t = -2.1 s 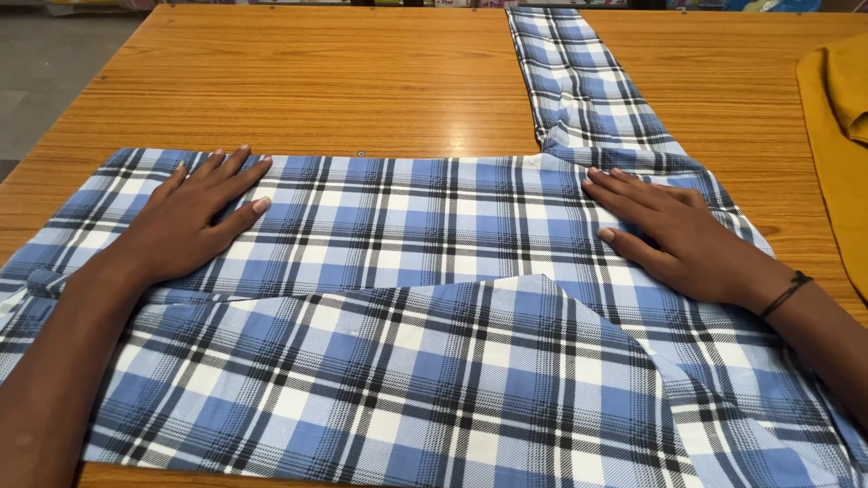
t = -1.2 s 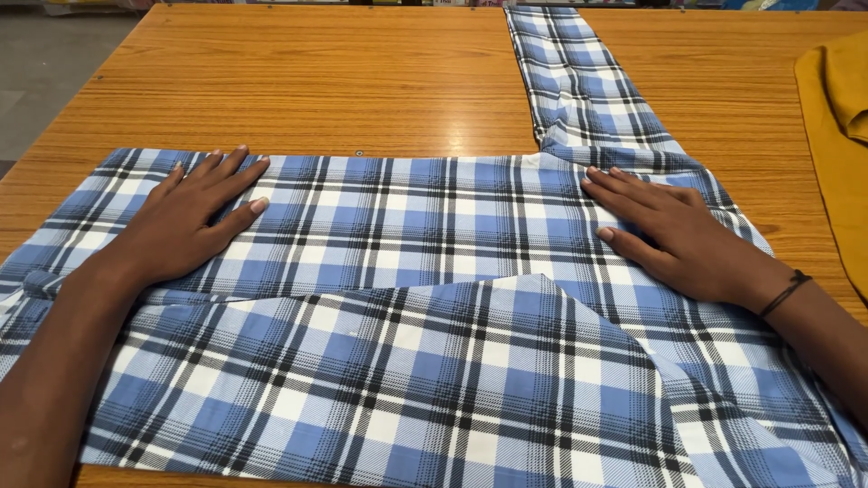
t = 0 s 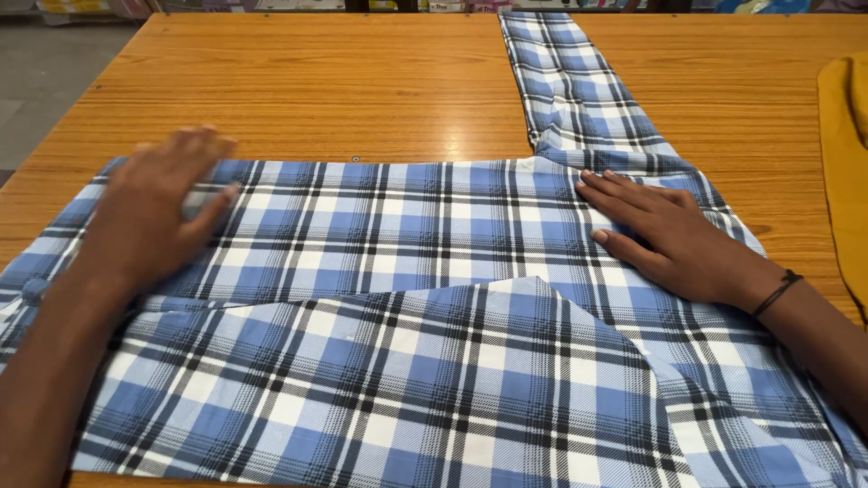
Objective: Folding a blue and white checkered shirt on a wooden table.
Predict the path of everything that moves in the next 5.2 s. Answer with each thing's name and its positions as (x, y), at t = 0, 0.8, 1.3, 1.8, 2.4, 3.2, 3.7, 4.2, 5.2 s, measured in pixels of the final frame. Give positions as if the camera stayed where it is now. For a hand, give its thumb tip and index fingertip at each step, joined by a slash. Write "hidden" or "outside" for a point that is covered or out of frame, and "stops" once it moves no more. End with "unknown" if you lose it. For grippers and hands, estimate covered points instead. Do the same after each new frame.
left hand: (231, 191)/(214, 141) (239, 211)/(234, 166) (190, 178)/(159, 149) (295, 227)/(299, 177) (287, 226)/(293, 181) (285, 226)/(290, 182) (285, 229)/(291, 184) (284, 229)/(292, 184) (258, 167)/(249, 136)

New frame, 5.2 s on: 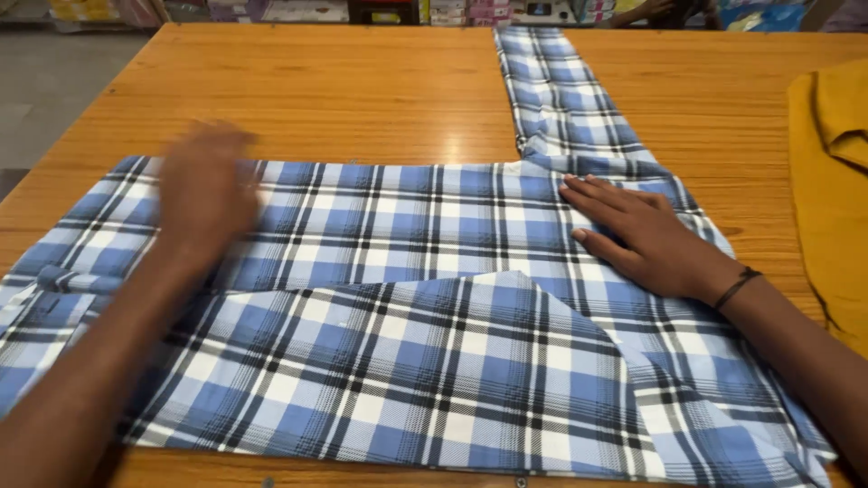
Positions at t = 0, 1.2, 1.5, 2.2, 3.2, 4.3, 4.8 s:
blue and white checkered shirt: (422, 277) (422, 277) (422, 277) (423, 276) (407, 262) stops
left hand: (257, 169)/(249, 139) (243, 191)/(229, 152) (246, 192)/(227, 149) (260, 197)/(240, 155) (446, 309)/(447, 243) (457, 336)/(474, 287) (457, 337)/(469, 295)
right hand: (581, 237)/(565, 190) (585, 235)/(567, 188) (585, 240)/(568, 186) (584, 240)/(564, 200) (519, 349)/(492, 273) stops

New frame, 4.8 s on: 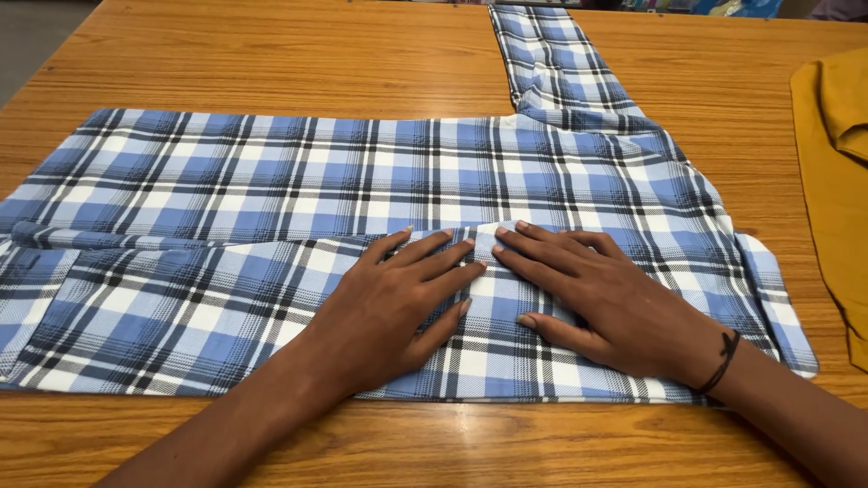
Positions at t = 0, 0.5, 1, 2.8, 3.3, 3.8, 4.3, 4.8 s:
left hand: (463, 313)/(474, 271) (461, 313)/(486, 248) (463, 313)/(484, 249) (212, 270)/(217, 229) (496, 294)/(507, 234) (487, 288)/(489, 257) (484, 297)/(494, 267) (483, 299)/(493, 269)
right hand: (525, 322)/(500, 251) (518, 317)/(497, 238) (521, 314)/(498, 239) (530, 335)/(506, 254) (530, 334)/(516, 249) (530, 325)/(518, 249) (532, 319)/(516, 255) (531, 321)/(515, 257)

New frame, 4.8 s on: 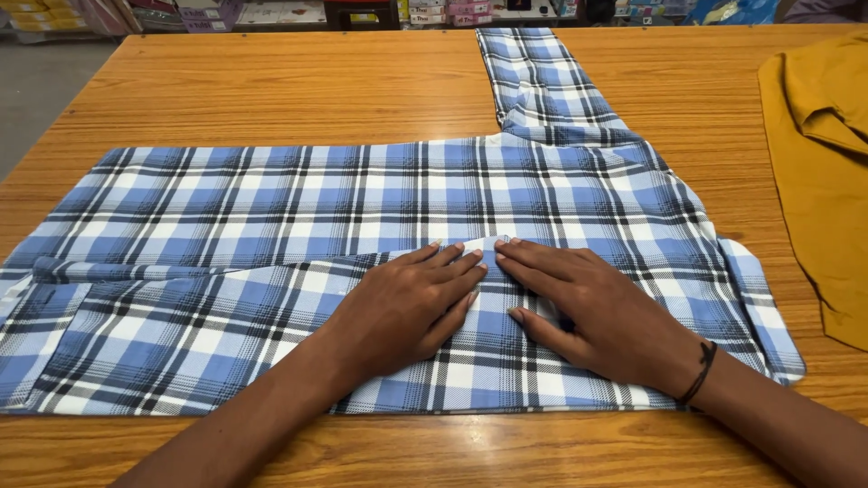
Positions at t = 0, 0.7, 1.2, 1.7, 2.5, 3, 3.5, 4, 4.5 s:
left hand: (470, 300)/(480, 271) (470, 301)/(480, 271) (472, 301)/(480, 271) (472, 300)/(480, 270) (388, 325)/(406, 263) (148, 278)/(119, 237) (482, 305)/(486, 248) (476, 304)/(500, 253) (477, 314)/(496, 264)
right hand: (514, 318)/(498, 258) (514, 318)/(498, 258) (513, 318)/(496, 254) (514, 319)/(494, 253) (509, 331)/(493, 246) (505, 334)/(490, 250) (600, 243)/(653, 162) (578, 407)/(590, 377) (619, 449)/(563, 443)

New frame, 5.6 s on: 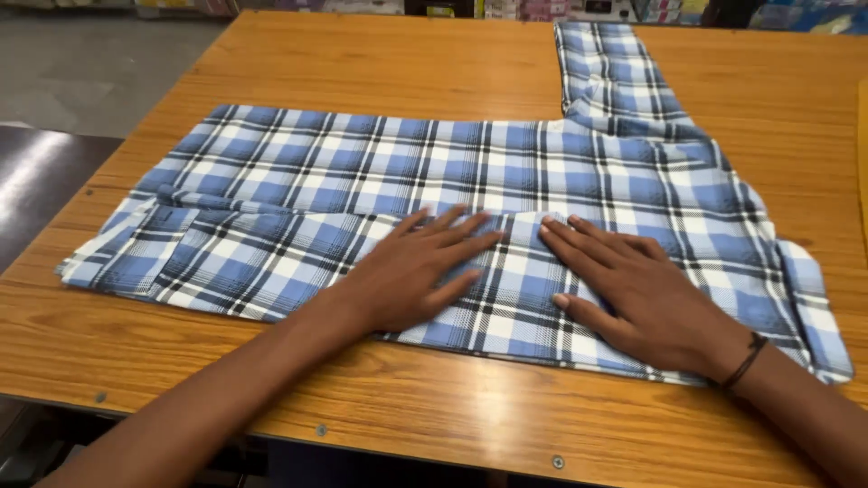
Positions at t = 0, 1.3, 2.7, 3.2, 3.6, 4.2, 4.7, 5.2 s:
blue and white checkered shirt: (468, 214) (461, 209) (438, 238) (447, 241) stops
left hand: (476, 272)/(494, 229) (401, 241)/(398, 189) (549, 103)/(555, 95) (548, 105)/(548, 97) (552, 111)/(546, 93) (545, 109)/(546, 93) (565, 111)/(572, 90) (559, 126)/(578, 112)
right hand: (561, 299)/(540, 225) (601, 260)/(605, 198) (634, 125)/(623, 103) (633, 127)/(624, 104) (645, 132)/(627, 103) (648, 132)/(630, 103) (634, 131)/(618, 96) (620, 144)/(602, 117)

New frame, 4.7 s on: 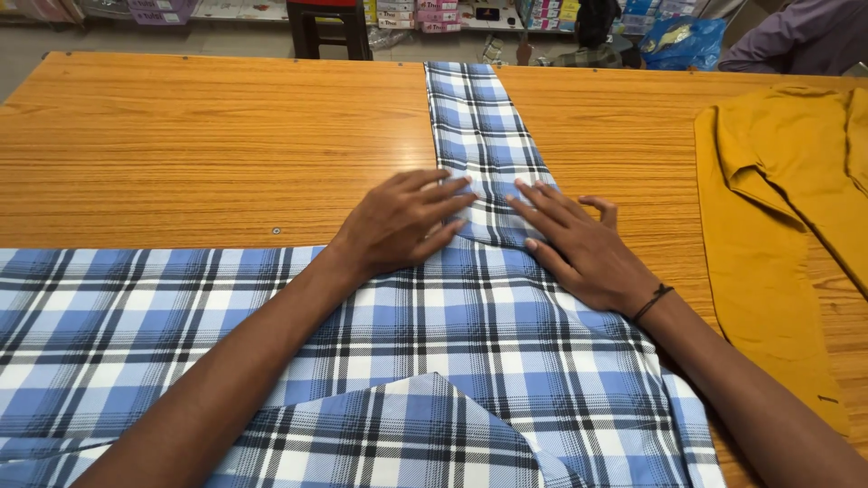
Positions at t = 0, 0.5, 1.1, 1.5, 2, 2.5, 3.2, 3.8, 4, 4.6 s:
left hand: (459, 219)/(465, 191) (454, 233)/(474, 212) (455, 248)/(469, 215) (349, 368)/(358, 300) (215, 364)/(213, 304) (135, 369)/(131, 313) (139, 360)/(134, 312) (142, 360)/(138, 313) (145, 362)/(138, 313) (138, 366)/(137, 315)
right hand: (532, 244)/(512, 199) (519, 255)/(499, 217) (517, 258)/(500, 216) (500, 282)/(498, 218) (604, 330)/(605, 282) (833, 284)/outside (679, 287)/(735, 309) (832, 227)/outside (866, 217)/outside unknown

